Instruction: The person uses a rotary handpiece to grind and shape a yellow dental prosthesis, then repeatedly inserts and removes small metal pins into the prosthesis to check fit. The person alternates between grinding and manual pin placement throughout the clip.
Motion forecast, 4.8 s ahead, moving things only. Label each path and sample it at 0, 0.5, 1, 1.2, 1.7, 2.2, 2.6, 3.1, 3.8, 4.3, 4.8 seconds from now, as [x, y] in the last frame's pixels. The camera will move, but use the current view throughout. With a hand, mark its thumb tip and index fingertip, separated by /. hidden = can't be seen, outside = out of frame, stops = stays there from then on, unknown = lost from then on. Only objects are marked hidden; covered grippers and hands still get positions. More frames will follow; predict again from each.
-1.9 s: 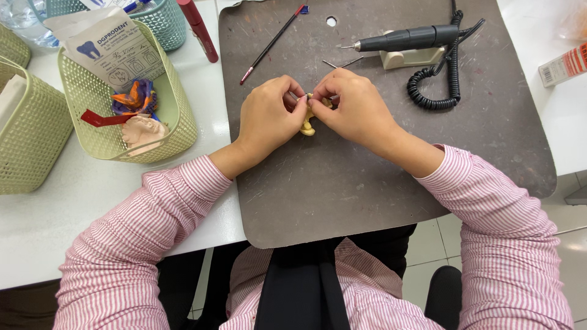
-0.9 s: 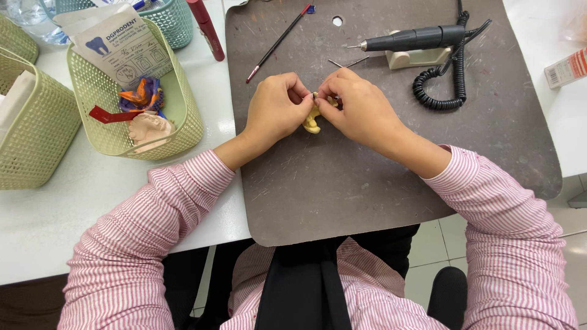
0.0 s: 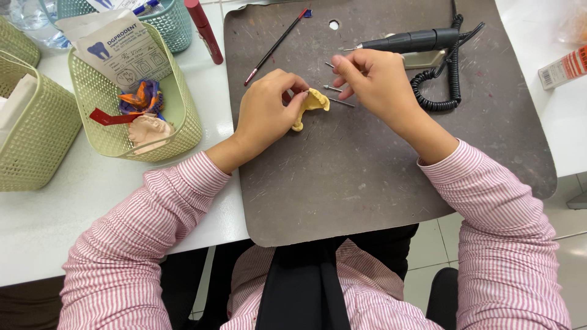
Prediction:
black rotary handpiece: [410, 41] [409, 40] [413, 41] [410, 41] [436, 28] outside outside outside [419, 133] [403, 149] [403, 149]
tiny metal dental crown: hidden [316, 82] [350, 162] [352, 176] [351, 178] [350, 162] [341, 143] [328, 122] [322, 117] [323, 111] [326, 108]
left hand: [304, 95]/[304, 92] [311, 85]/[316, 78] [342, 167]/[345, 164] [346, 179]/[347, 176] [344, 181]/[345, 178] [344, 163]/[346, 162] [336, 145]/[341, 141] [320, 123]/[328, 119] [316, 119]/[324, 115] [316, 113]/[325, 109] [320, 114]/[330, 105]
right hand: [339, 60]/[337, 70] [391, 34]/[382, 49] [422, 30]/[407, 60] [426, 32]/[410, 57] [457, 17]/[432, 36] outside outside outside [371, 118]/[368, 100] [345, 119]/[358, 110] [343, 115]/[355, 104]

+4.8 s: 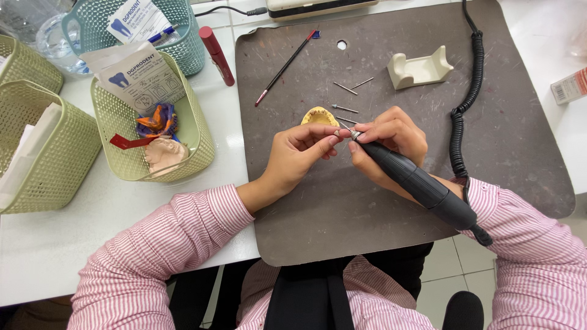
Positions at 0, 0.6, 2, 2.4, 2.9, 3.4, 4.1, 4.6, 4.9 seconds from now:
black rotary handpiece: [414, 180] [411, 185] [401, 189] stops
tiny metal dental crown: [337, 134] [335, 135] [332, 143] stops
left hand: [331, 140]/[340, 131] [330, 139]/[339, 133] [326, 146]/[333, 141] stops
right hand: [353, 142]/[365, 133] [349, 146]/[361, 139] [339, 153]/[349, 147] stops

